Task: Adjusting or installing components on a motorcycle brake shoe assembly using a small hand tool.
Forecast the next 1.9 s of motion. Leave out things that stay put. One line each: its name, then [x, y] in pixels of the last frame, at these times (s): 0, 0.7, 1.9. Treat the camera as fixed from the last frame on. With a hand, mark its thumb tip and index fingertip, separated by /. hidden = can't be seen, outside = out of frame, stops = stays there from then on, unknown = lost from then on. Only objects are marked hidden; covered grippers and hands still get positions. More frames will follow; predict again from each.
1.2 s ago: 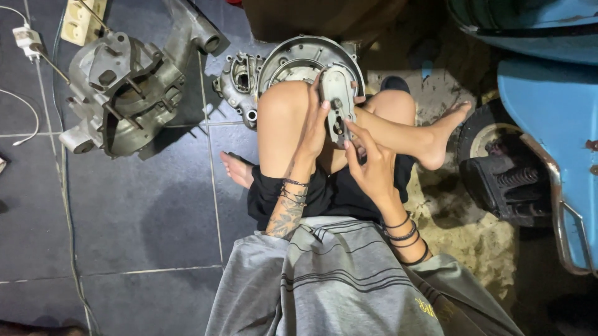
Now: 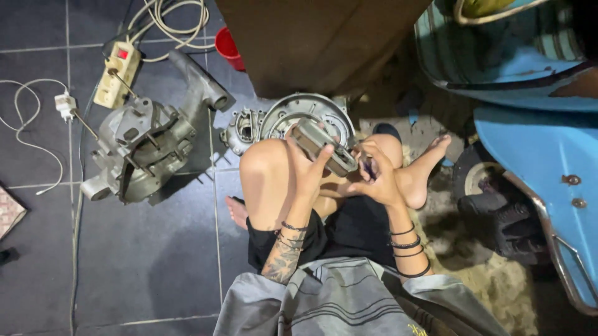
oblong grey metal housing assembly: [323, 147] [336, 137] [340, 148]
small dark-handled screwdriver: [367, 166] hidden [390, 127]
left hand: [339, 148]/[300, 124] [333, 128]/[331, 107] [331, 132]/[340, 108]
right hand: [344, 186]/[356, 146] [363, 163]/[365, 145] [362, 129]/[379, 126]

